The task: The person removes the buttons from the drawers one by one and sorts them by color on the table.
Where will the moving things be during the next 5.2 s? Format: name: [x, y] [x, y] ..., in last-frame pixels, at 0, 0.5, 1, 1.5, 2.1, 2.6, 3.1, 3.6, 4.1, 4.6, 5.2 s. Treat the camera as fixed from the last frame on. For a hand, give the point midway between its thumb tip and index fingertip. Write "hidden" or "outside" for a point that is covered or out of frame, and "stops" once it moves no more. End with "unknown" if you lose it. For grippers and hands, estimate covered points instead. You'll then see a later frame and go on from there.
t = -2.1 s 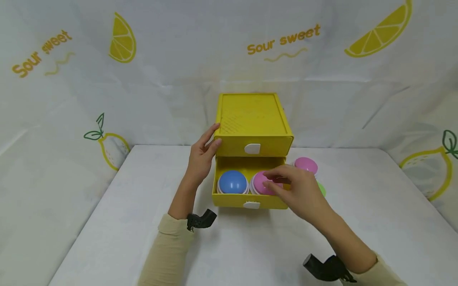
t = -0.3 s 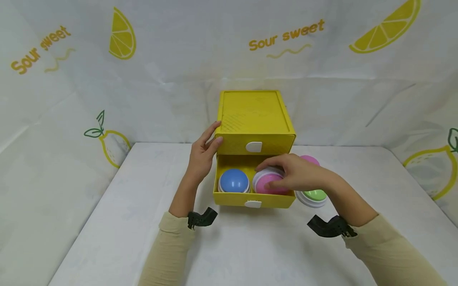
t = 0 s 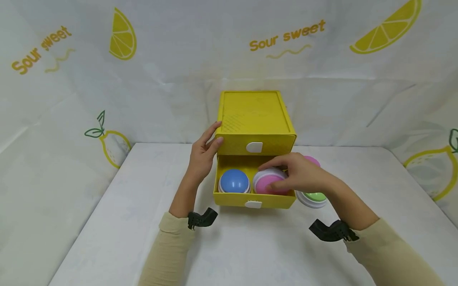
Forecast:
pink button with white base: [270, 182] [277, 176] [298, 171] [328, 162] [342, 160] [341, 165] [338, 167] [337, 167] [339, 168] [339, 172] [339, 172]
right hand: [270, 180] [280, 169] [306, 159] [338, 150] [354, 150] [353, 156] [352, 161] [348, 162] [350, 164] [354, 161] [333, 154]

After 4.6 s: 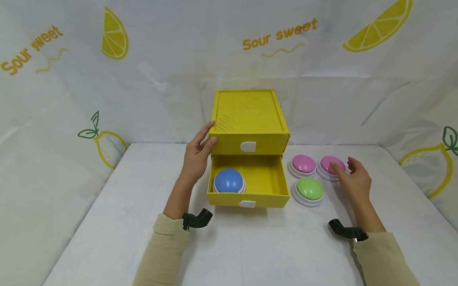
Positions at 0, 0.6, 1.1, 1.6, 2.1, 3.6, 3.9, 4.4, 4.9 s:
blue button with white base: [228, 182] [228, 182] [228, 182] [228, 182] [228, 183] [228, 180] [234, 175] [278, 165] [317, 182]
right hand: [349, 159] [327, 152] [273, 166] [242, 175] [231, 176] [230, 178] [238, 171] [289, 159] [330, 177]

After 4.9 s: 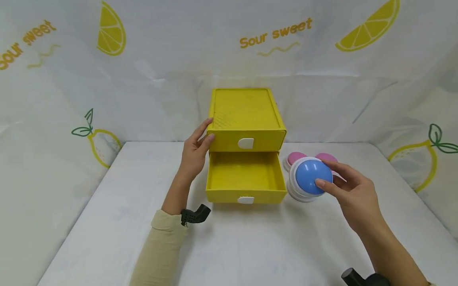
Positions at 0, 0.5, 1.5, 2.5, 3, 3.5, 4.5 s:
blue button with white base: [312, 176] [316, 207] [314, 215] [314, 217] [312, 211] [311, 206] [311, 207]
right hand: [325, 171] [328, 199] [324, 207] [313, 214] [312, 208] [311, 204] [264, 206]

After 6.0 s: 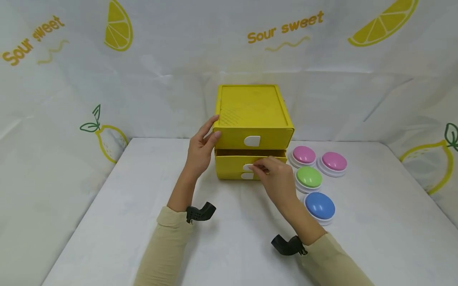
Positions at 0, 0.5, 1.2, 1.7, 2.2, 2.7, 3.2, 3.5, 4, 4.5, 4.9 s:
yellow drawer with white handle: [245, 176] [245, 176] [247, 173] [248, 180] [249, 188] [250, 195] stops
green button with white base: hidden hidden hidden [262, 179] [262, 179] [262, 179] [262, 179] [263, 197] [262, 197] [262, 196] [266, 193]
right hand: [257, 167] [258, 162] [252, 176] [254, 188] [257, 205] [259, 220] [265, 195] [262, 192] [259, 196] [259, 197] [262, 188]

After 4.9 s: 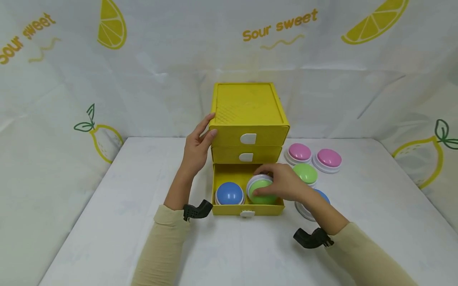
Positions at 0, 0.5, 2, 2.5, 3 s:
green button with white base: [262, 190] [284, 175] [337, 183] stops
right hand: [259, 186] [289, 164] [348, 172] [348, 173] [339, 178]

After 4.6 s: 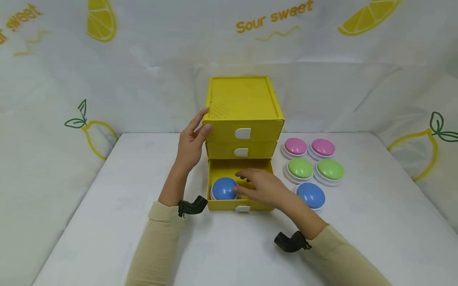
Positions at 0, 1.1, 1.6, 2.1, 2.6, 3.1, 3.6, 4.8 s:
blue button with white base: [225, 190] [236, 184] [275, 175] [322, 180] [345, 189] [342, 197] stops
right hand: [240, 183] [235, 179] [279, 166] [329, 171] [350, 178] [348, 186] [349, 189] [296, 195]

